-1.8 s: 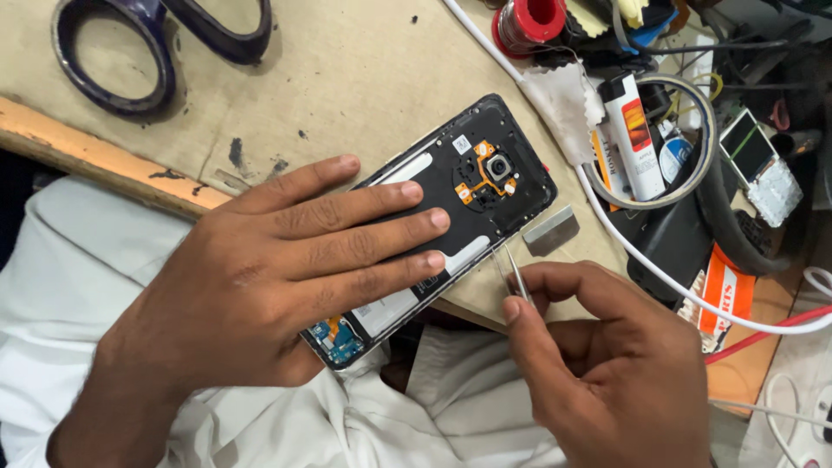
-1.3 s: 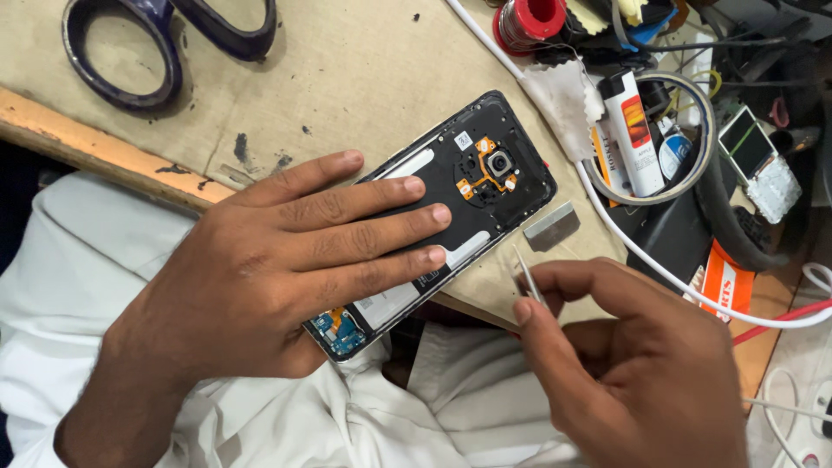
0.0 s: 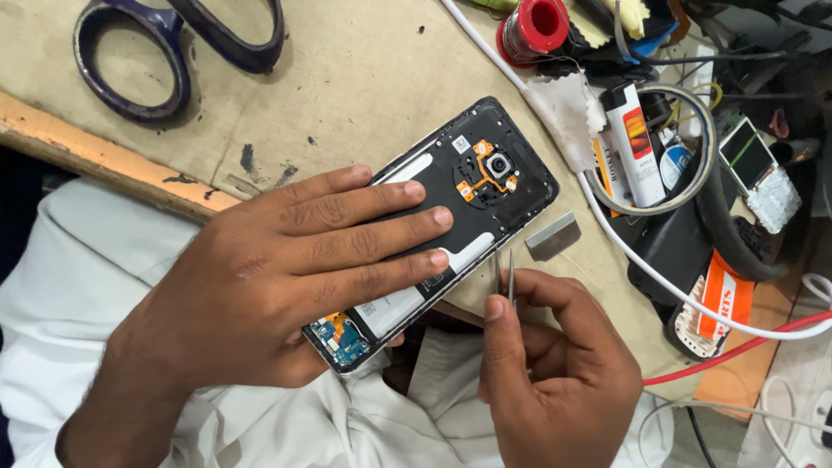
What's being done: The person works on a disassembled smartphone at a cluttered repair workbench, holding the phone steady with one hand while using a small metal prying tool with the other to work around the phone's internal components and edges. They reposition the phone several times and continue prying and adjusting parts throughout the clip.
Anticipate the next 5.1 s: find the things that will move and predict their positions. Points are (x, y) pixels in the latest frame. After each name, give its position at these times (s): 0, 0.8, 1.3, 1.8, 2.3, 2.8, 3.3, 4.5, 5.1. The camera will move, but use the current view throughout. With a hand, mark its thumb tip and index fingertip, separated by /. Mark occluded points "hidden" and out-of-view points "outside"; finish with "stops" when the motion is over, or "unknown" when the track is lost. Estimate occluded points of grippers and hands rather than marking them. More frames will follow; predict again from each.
disassembled black smartphone: (429, 235) (434, 231) (452, 211) (449, 212) (453, 213) (460, 193) (521, 213) (518, 208) (508, 205)
metal tweezers: (507, 292) (518, 290) (512, 297) (514, 269) (485, 348) (489, 314) (613, 336) (580, 221) (567, 211)
left hand: (375, 302)/(443, 259) (373, 297)/(440, 257) (408, 315)/(459, 236) (410, 314)/(469, 230) (506, 244)/(523, 83) (511, 65)/outside (567, 175)/(557, 127) (561, 168)/(547, 109) (554, 169)/(538, 106)
right hand: (496, 305)/(504, 285) (506, 297)/(507, 278) (509, 316)/(504, 295) (504, 275)/(499, 261) (445, 325)/(451, 311) (457, 283)/(442, 273) (570, 311)/(565, 273) (568, 235)/(562, 224) (559, 222)/(549, 216)

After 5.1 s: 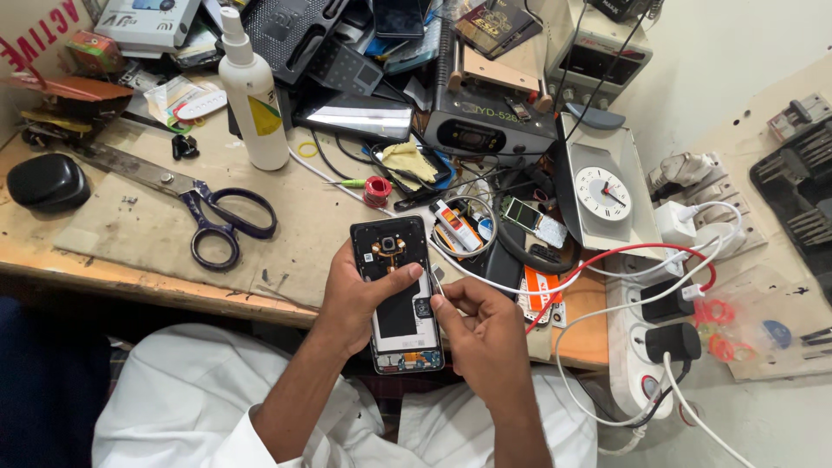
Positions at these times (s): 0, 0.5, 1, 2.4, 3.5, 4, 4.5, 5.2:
left hand: (417, 270)/(402, 243) (413, 273)/(399, 245) (417, 275)/(401, 244) (430, 281)/(413, 253) (428, 279)/(417, 254) (426, 282)/(415, 252) stops
right hand: (436, 298)/(432, 297) (436, 305)/(432, 303) (436, 304)/(432, 303) (446, 294)/(443, 289) (445, 307)/(445, 300) (442, 306)/(447, 303) (444, 299)/(450, 299) (442, 291)/(450, 290)

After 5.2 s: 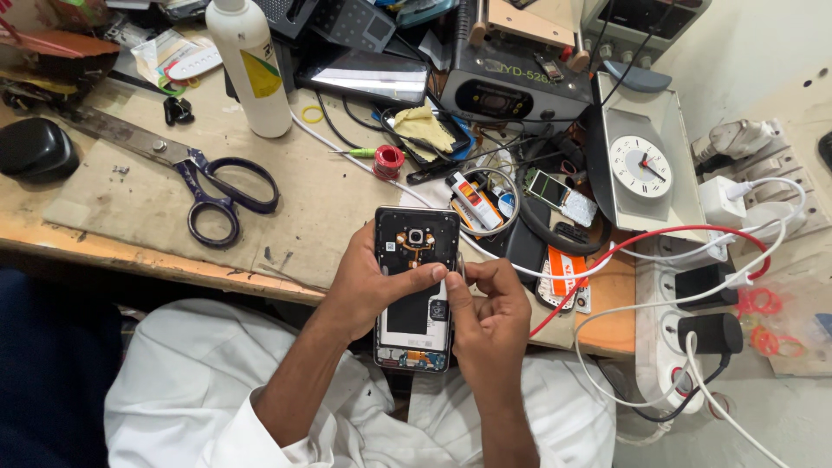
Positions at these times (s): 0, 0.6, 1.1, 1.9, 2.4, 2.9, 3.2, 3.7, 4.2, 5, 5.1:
metal tweezers: (462, 270) (469, 272) (468, 263) (475, 260) (489, 270) (494, 264) (499, 268) (494, 265) (503, 265) (496, 272) (496, 270)
right hand: (456, 276)/(464, 274) (462, 277)/(465, 269) (461, 264)/(463, 258) (471, 265)/(471, 254) (481, 271)/(485, 256) (481, 264)/(483, 251) (479, 272)/(482, 254) (477, 268)/(481, 254) (481, 268)/(489, 251) (476, 275)/(477, 262) (481, 267)/(480, 261)

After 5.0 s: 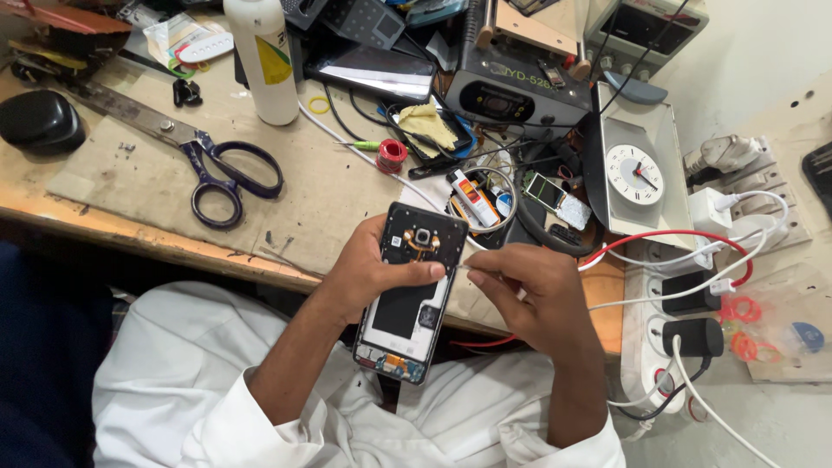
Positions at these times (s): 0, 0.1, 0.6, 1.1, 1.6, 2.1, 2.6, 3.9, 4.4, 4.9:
disassembled black smartphone: (410, 292) (410, 292) (407, 291) (391, 279) (362, 227) (354, 219) stops
metal tweezers: (489, 273) (489, 271) (483, 272) (484, 227) (473, 216) (453, 267) (432, 321) (404, 283) (400, 293) (414, 292)
left hand: (437, 274)/(435, 241) (437, 271)/(435, 241) (435, 268)/(431, 237) (437, 264)/(440, 226) (389, 259)/(413, 248) (419, 231)/(432, 187) (433, 305)/(440, 296) (417, 290)/(423, 255) (431, 279)/(420, 273) (431, 282)/(425, 297)
right hand: (469, 275)/(471, 263) (475, 268)/(474, 262) (473, 279)/(474, 263) (487, 234)/(487, 231) (475, 220)/(473, 219) (502, 222)/(492, 212) (477, 220)/(458, 208) (450, 261)/(457, 253) (433, 271)/(446, 272) (444, 263)/(453, 266)

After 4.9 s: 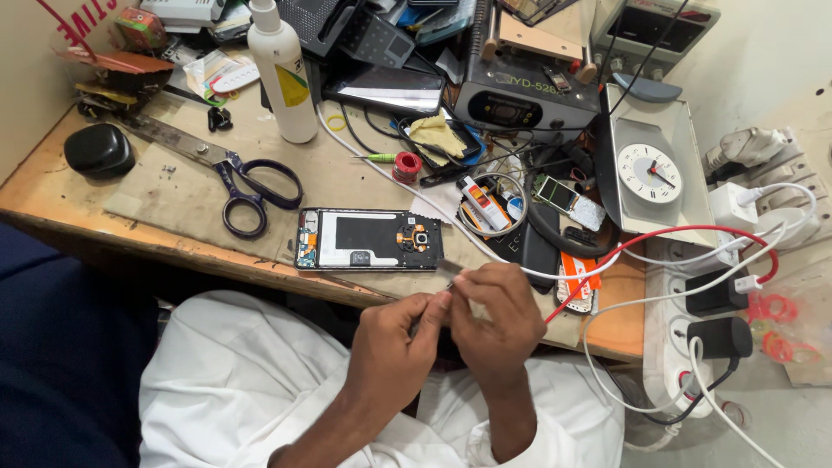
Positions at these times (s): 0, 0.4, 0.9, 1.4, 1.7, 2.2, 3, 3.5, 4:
metal tweezers: (430, 307) (426, 297) (438, 318) (438, 341) (438, 341) (427, 338) (472, 280) (457, 261) (450, 256)
left hand: (445, 298)/(442, 312) (440, 298)/(452, 291) (456, 318)/(468, 318) (446, 313)/(469, 336) (444, 312)/(468, 333) (437, 302)/(462, 320) (418, 268)/(418, 241) (372, 267)/(365, 179) (373, 269)/(368, 172)
right hand: (458, 279)/(466, 281) (481, 276)/(475, 252) (474, 299)/(468, 294) (477, 302)/(473, 305) (474, 300)/(473, 304) (490, 276)/(492, 275) (464, 287)/(462, 271) (450, 266)/(450, 258) (448, 261)/(448, 252)

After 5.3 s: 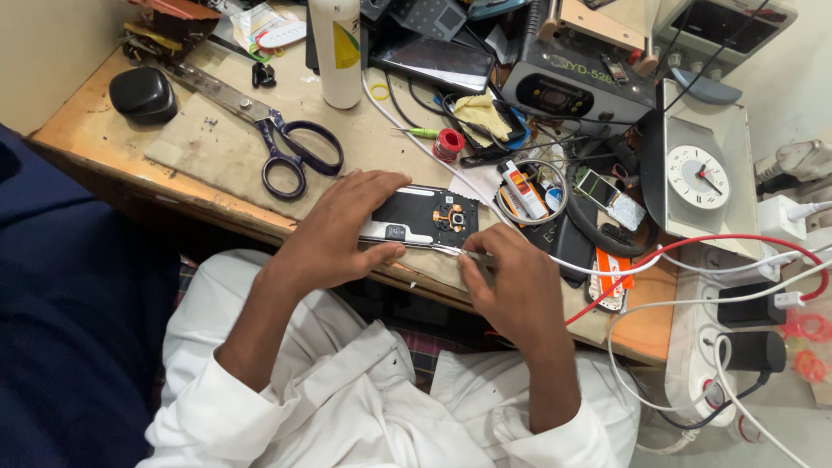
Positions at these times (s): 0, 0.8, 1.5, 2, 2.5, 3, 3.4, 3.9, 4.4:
metal tweezers: (473, 256) (479, 263) (479, 263) (480, 270) (488, 274) (462, 270) (463, 269) (480, 269) hidden
left hand: (400, 255)/(405, 178) (434, 257)/(430, 242) (430, 244)/(429, 233) (428, 244)/(429, 228) (419, 259)/(425, 244) (422, 240)/(421, 234) (419, 237)/(417, 230) (401, 249)/(410, 173) (401, 238)/(407, 166)
right hand: (462, 258)/(470, 248) (465, 261)/(474, 254) (467, 261)/(475, 253) (468, 270)/(475, 253) (482, 279)/(487, 258) (463, 279)/(464, 260) (466, 279)/(464, 263) (471, 277)/(480, 258) (566, 328)/(574, 320)

